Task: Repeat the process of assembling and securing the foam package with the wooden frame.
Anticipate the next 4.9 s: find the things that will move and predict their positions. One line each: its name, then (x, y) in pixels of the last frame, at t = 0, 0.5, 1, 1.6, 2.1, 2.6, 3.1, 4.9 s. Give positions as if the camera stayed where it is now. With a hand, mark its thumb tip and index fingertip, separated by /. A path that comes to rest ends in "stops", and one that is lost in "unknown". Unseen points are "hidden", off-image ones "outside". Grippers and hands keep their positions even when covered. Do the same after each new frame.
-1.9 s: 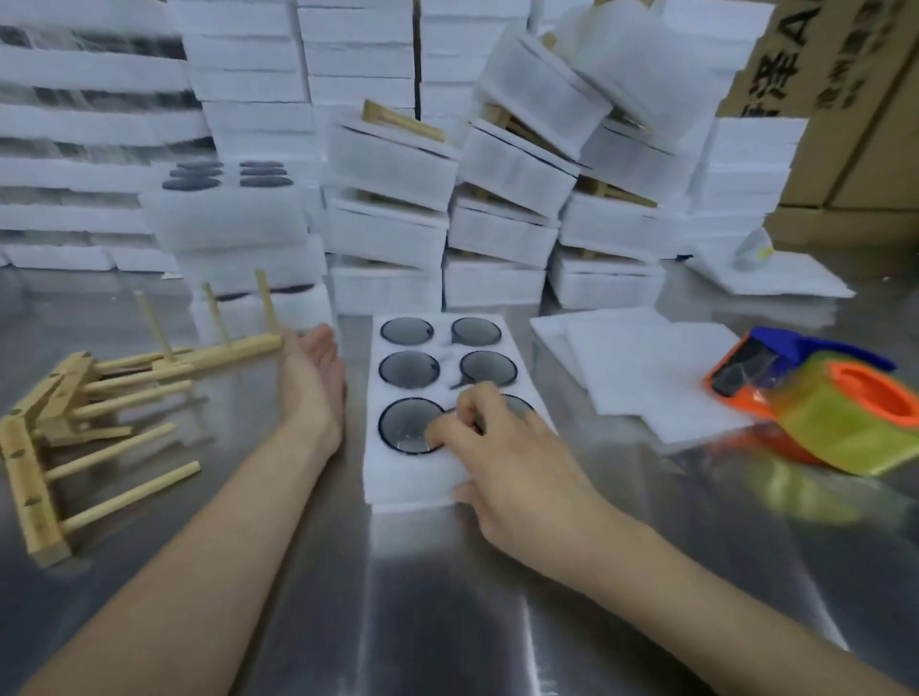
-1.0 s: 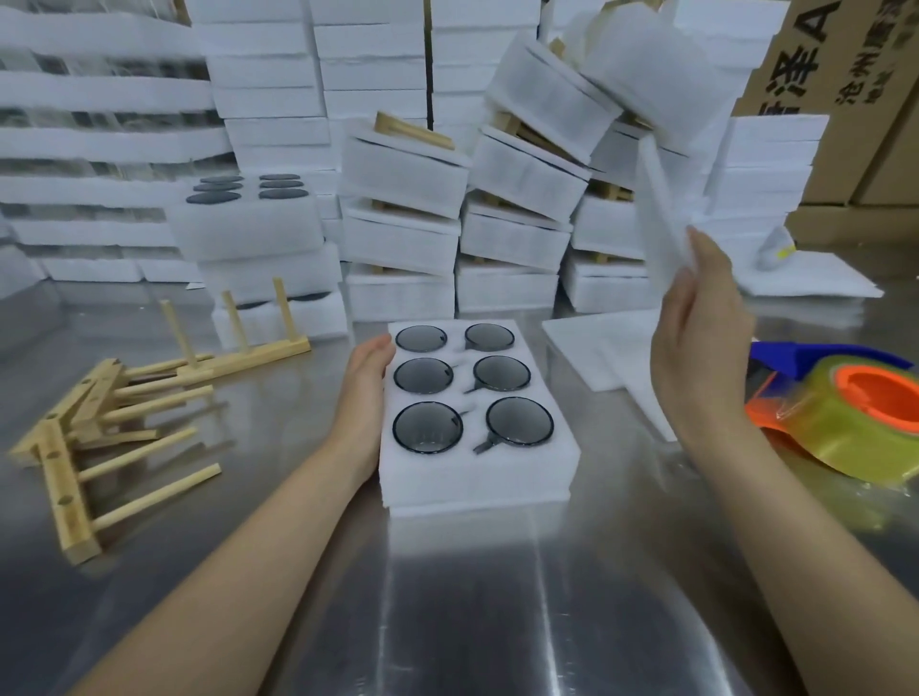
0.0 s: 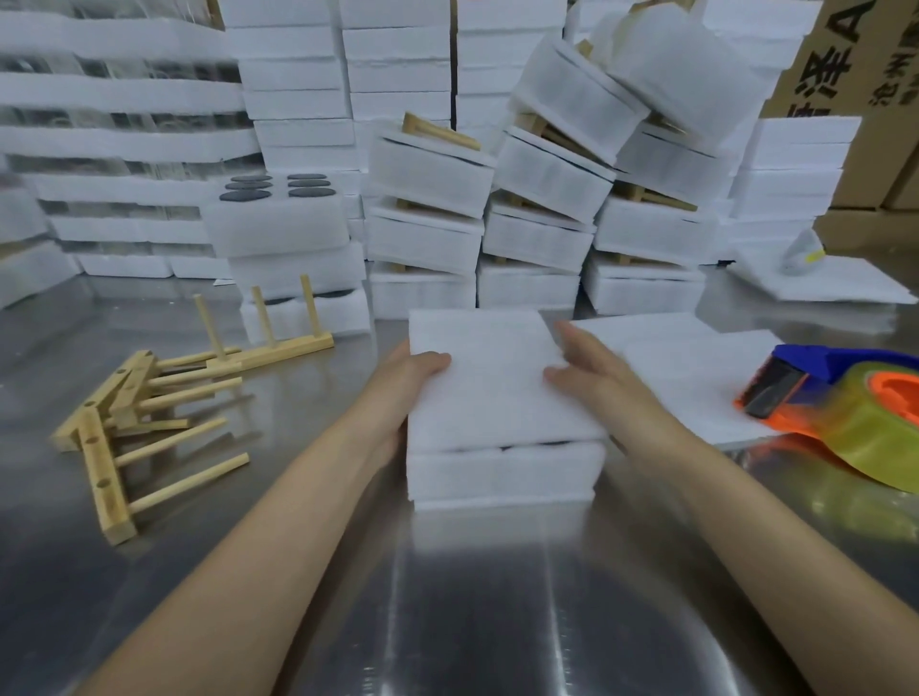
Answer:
wooden frame with three pegs: (267, 342) (267, 342) (267, 342) (266, 337) (363, 248) (461, 363) (463, 371) (479, 367)
left hand: (446, 360)/(461, 346) (438, 356)/(453, 342) (445, 359)/(445, 325) (312, 363)/(297, 339) (338, 243)/(355, 265) (431, 319)/(412, 298) (426, 341)/(446, 350) unknown
right hand: (542, 365)/(535, 320) (542, 374)/(550, 332) (542, 387)/(517, 342) (540, 390)/(515, 350) (521, 396)/(511, 345) (520, 393)/(523, 355) (502, 412)/(511, 409) unknown

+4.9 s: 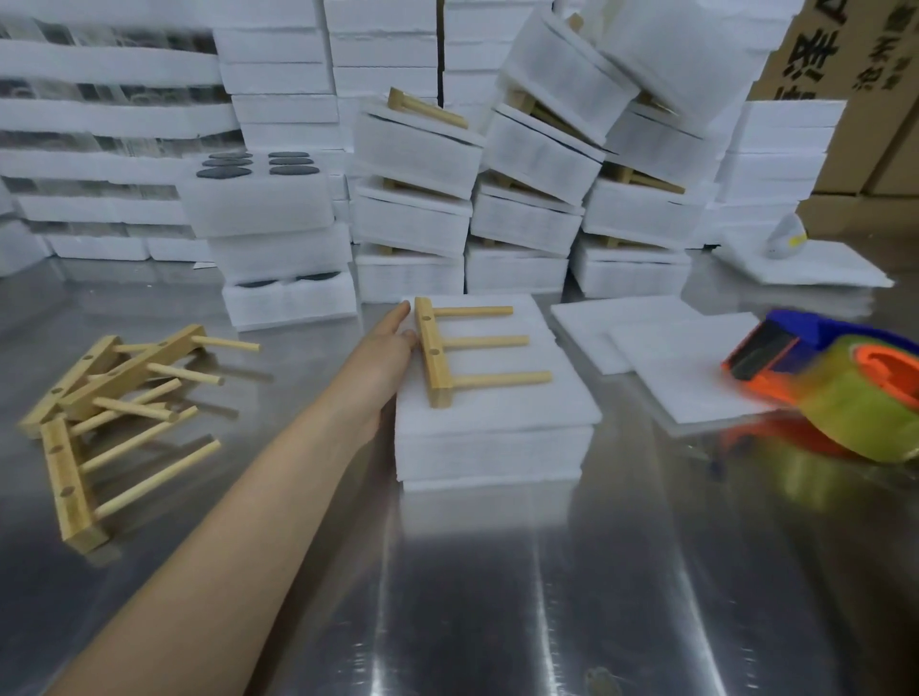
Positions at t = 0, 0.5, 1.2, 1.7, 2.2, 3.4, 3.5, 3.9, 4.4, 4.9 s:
wooden frame with three pegs: (465, 347) (465, 347) (465, 347) (465, 347) (465, 347) (465, 347) (465, 347) (465, 347) (483, 357) (483, 363)
blue and orange tape dispenser: (833, 380) (734, 330) (625, 276) (626, 273) (669, 246) (632, 296) (631, 300) (628, 303) (627, 303) (742, 303)

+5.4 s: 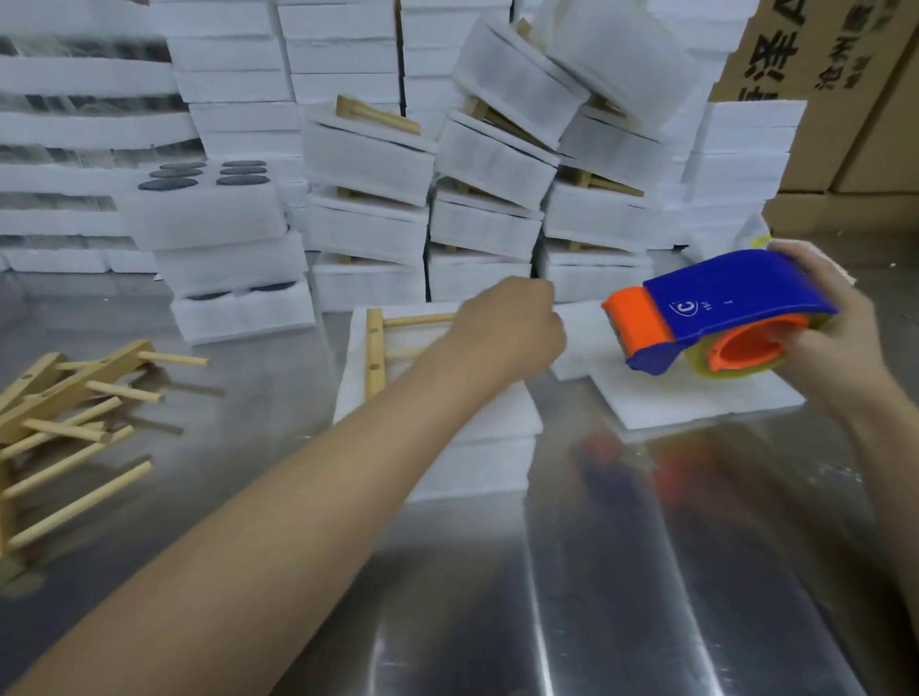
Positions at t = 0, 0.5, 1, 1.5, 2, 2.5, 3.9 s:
white foam cover sheet: (424, 359) (424, 359) (424, 359) (424, 359) (424, 359) (424, 359) (434, 374)
wooden frame with three pegs: (399, 350) (399, 350) (399, 350) (399, 350) (399, 350) (399, 350) (419, 355)
blue and orange tape dispenser: (722, 310) (708, 324) (702, 314) (759, 266) (698, 335) (707, 339) (707, 339)
left hand: (538, 307)/(536, 316) (589, 323)/(567, 350) (577, 327)/(582, 343) (582, 315)/(590, 325) (577, 258)/(594, 333) (572, 253)/(593, 325) (364, 329)/(404, 356)
right hand: (755, 335)/(759, 255) (746, 329)/(748, 258) (752, 320)/(740, 239) (780, 294)/(838, 209) (733, 304)/(768, 334) (591, 342)/(604, 313) (518, 401)/(515, 367)

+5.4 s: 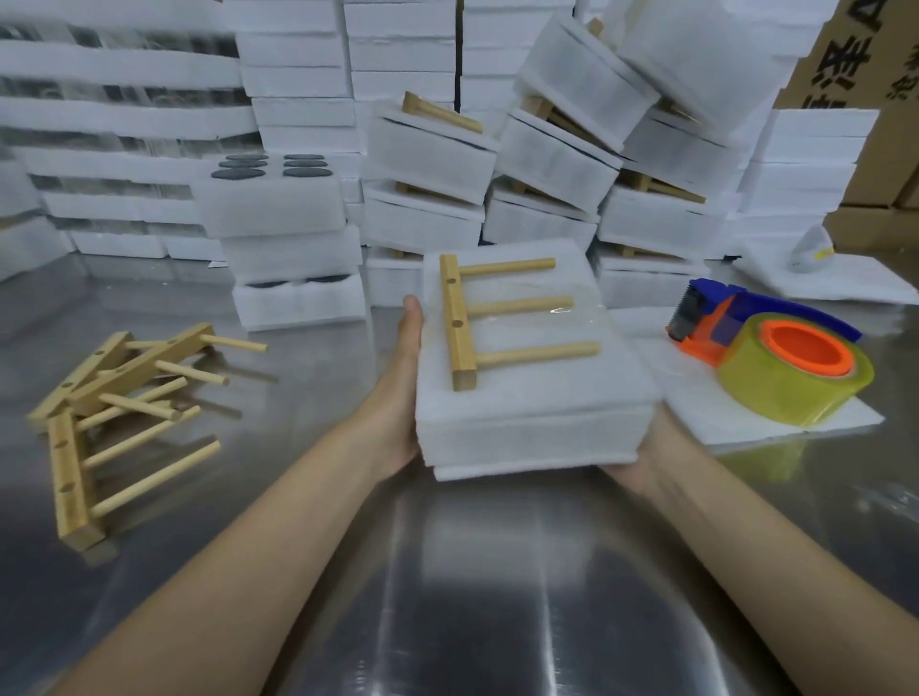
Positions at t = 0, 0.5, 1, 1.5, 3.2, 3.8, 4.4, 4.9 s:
white foam tray with six glass cups: (534, 428) (516, 411) (501, 396) (451, 230) (443, 77) stops
white foam cover sheet: (526, 330) (499, 315) (475, 302) (491, 141) (458, 40) stops
wooden frame with three pegs: (495, 311) (463, 301) (433, 292) (479, 112) (457, 27) stops
white foam tray with six glass cups: (270, 195) (270, 195) (270, 195) (270, 195) (440, 386) (487, 400) (491, 398) (481, 438)
white foam cover sheet: (639, 326) (639, 326) (639, 326) (639, 326) (639, 326) (620, 329) (617, 331) (448, 339)

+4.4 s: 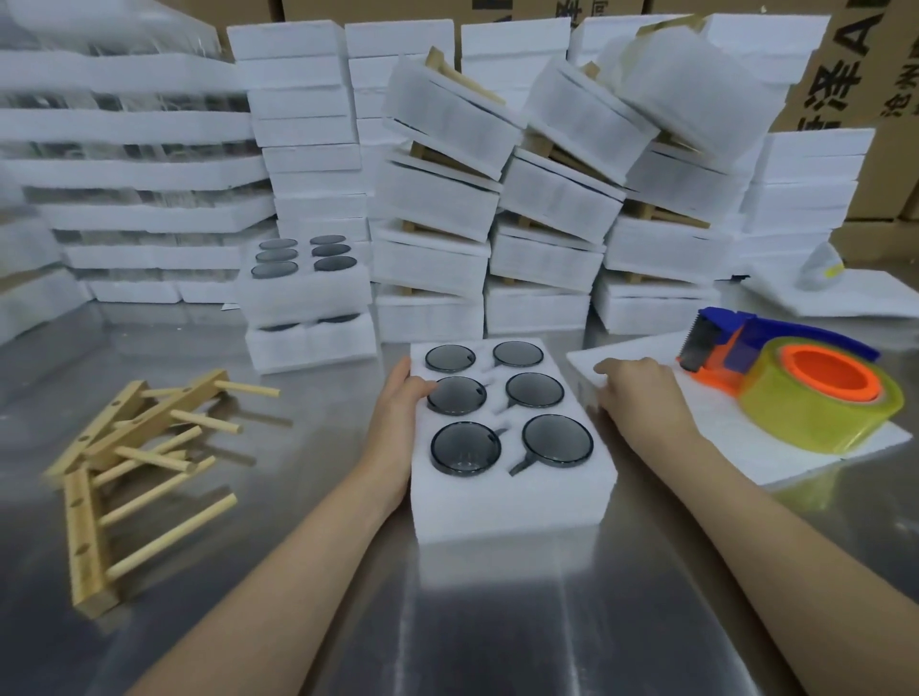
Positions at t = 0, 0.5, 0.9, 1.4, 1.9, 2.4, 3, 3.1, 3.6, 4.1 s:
white foam tray with six glass cups: (508, 438) (500, 481) (519, 498) (535, 504) stops
white foam cover sheet: (632, 362) (465, 388) (515, 409) (521, 412) (517, 410) stops
wooden frame with three pegs: (172, 418) (172, 418) (172, 418) (172, 418) (172, 418) (172, 418) (174, 418) (192, 416) (228, 409) (363, 417)
left hand: (444, 388)/(455, 360) (393, 350)/(447, 366) (444, 383)/(453, 356) (459, 407)/(443, 342) (474, 400)/(466, 381) (485, 403)/(461, 355) (296, 432)/(272, 418) (310, 424)/(305, 419) (310, 425)/(301, 420) (306, 409)/(276, 402)
right hand: (618, 383)/(605, 366) (518, 424)/(505, 423) (559, 389)/(560, 360) (565, 388)/(553, 373) (563, 390)/(546, 374) (565, 389)/(549, 362) (544, 397)/(534, 364) (544, 397)/(535, 367) (543, 397)/(537, 362) (545, 396)/(537, 358)

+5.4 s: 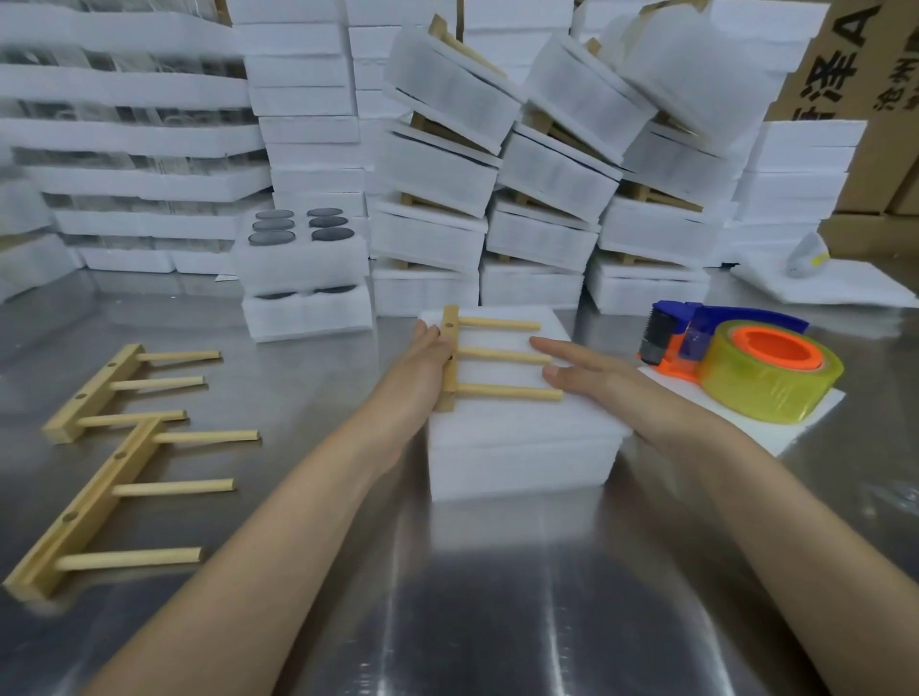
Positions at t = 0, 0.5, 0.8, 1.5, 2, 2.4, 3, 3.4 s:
blue and orange tape dispenser: (748, 360) (748, 360) (748, 360) (748, 360) (748, 360) (748, 360) (795, 286) (662, 235)
left hand: (446, 331)/(454, 320) (448, 338)/(484, 343) (446, 311)/(460, 294) (463, 332)/(476, 324) (459, 328)/(476, 316) (409, 308)/(415, 307) (405, 304)/(421, 304) (455, 255)/(476, 275)
right hand: (539, 366)/(524, 335) (540, 364)/(552, 319) (547, 356)/(552, 322) (540, 362)/(548, 321) (543, 361)/(548, 319) (773, 271)/(773, 245) (849, 311)/(832, 323) (668, 295)/(674, 268)

